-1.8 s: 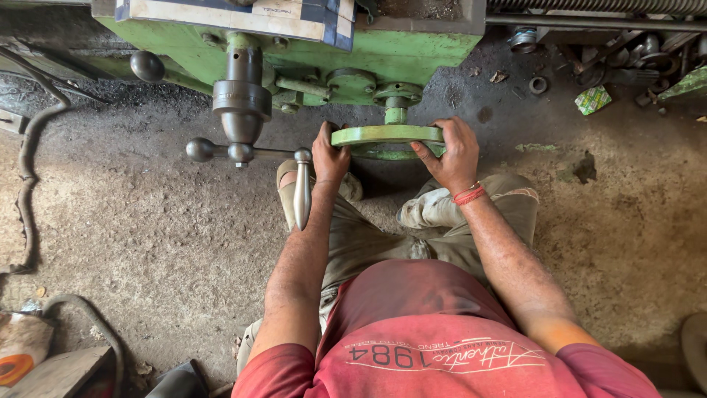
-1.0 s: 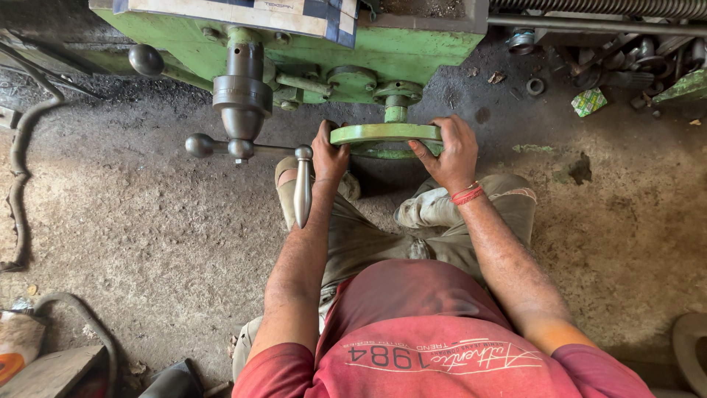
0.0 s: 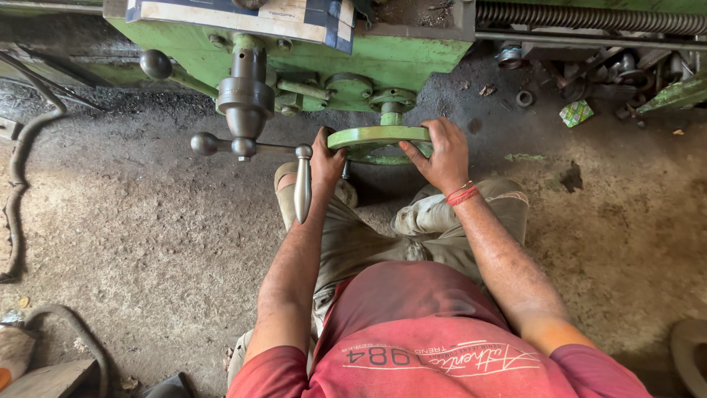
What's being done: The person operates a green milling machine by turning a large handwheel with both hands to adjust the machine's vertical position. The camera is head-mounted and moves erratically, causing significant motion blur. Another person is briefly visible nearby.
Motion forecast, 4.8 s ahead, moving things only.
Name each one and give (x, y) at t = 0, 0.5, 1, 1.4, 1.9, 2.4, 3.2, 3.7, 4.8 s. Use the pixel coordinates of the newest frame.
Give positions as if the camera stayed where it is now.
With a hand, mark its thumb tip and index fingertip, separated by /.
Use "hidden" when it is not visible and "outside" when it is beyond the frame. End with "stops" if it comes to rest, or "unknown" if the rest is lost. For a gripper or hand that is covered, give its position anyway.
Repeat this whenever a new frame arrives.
large green handwheel: (383, 143) (387, 142) (392, 142) stops
left hand: (344, 146)/(321, 126) (373, 147)/(358, 125) (392, 148)/(368, 128) (392, 146)/(363, 133) (380, 132)/(365, 129) (377, 131)/(364, 128) (372, 132)/(361, 129) (361, 133)/(353, 132) (355, 134)/(349, 134)
right hand: (399, 143)/(422, 130) (396, 144)/(419, 129) (398, 145)/(421, 127) (400, 144)/(423, 126) (418, 145)/(440, 131) (417, 145)/(440, 130) (415, 145)/(438, 130) (412, 146)/(436, 129) (407, 145)/(432, 130)

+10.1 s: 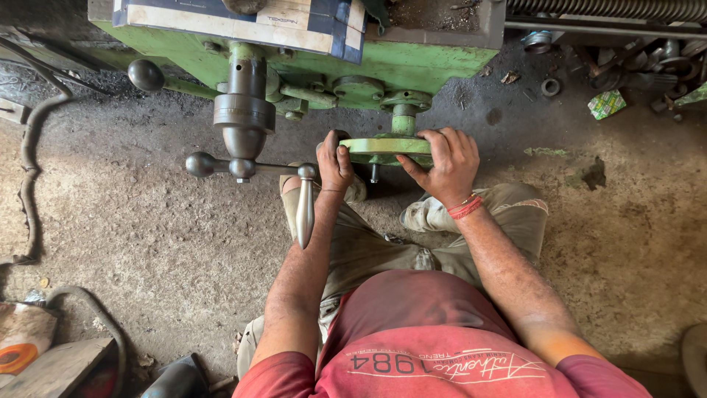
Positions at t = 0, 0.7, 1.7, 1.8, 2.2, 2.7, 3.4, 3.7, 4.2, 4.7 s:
left hand: (343, 146)/(346, 139) (342, 145)/(346, 138) (359, 160)/(369, 133) (367, 167)/(371, 134) (378, 146)/(365, 129) (374, 145)/(362, 128) (373, 138)/(360, 133) stops
right hand: (396, 155)/(423, 136) (395, 155)/(422, 135) (393, 158)/(414, 133) (397, 158)/(413, 131) (400, 160)/(409, 131) (438, 152)/(446, 139) (450, 149)/(459, 140) stops

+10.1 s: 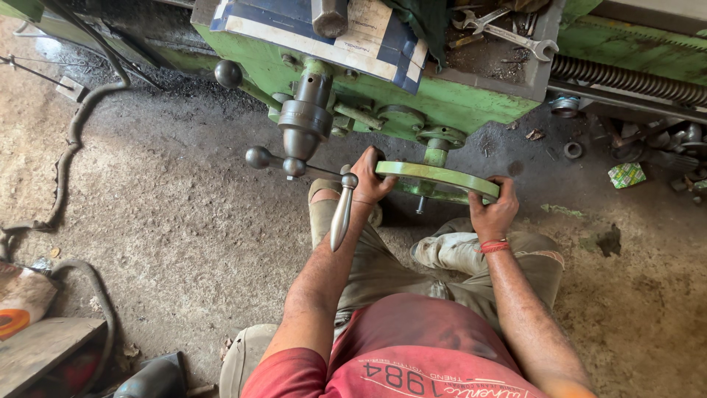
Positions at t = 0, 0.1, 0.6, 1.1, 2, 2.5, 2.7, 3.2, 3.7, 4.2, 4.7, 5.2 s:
left hand: (397, 168)/(379, 163) (397, 169)/(380, 163) (396, 168)/(381, 163) (395, 169)/(379, 162) (396, 170)/(379, 161) (396, 168)/(380, 163) (397, 168)/(380, 163) (395, 167)/(379, 164) (393, 168)/(378, 165) (392, 171)/(377, 163) (390, 171)/(375, 156) (406, 168)/(399, 158)
right hand: (468, 185)/(490, 182) (468, 185)/(490, 182) (466, 187)/(490, 182) (466, 189)/(490, 182) (464, 188)/(490, 182) (464, 187)/(490, 181) (463, 187)/(490, 182) (461, 189)/(488, 183) (459, 187)/(485, 181) (459, 185)/(484, 180) (462, 187)/(481, 178) (453, 189)/(476, 175)

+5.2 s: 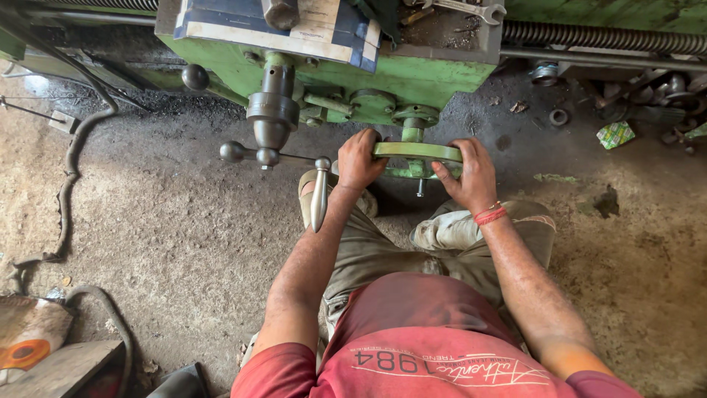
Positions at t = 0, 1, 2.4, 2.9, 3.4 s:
right hand: (431, 164)/(453, 148) (407, 165)/(430, 154) (399, 160)/(432, 148) (398, 156)/(428, 144) (397, 162)/(425, 149)

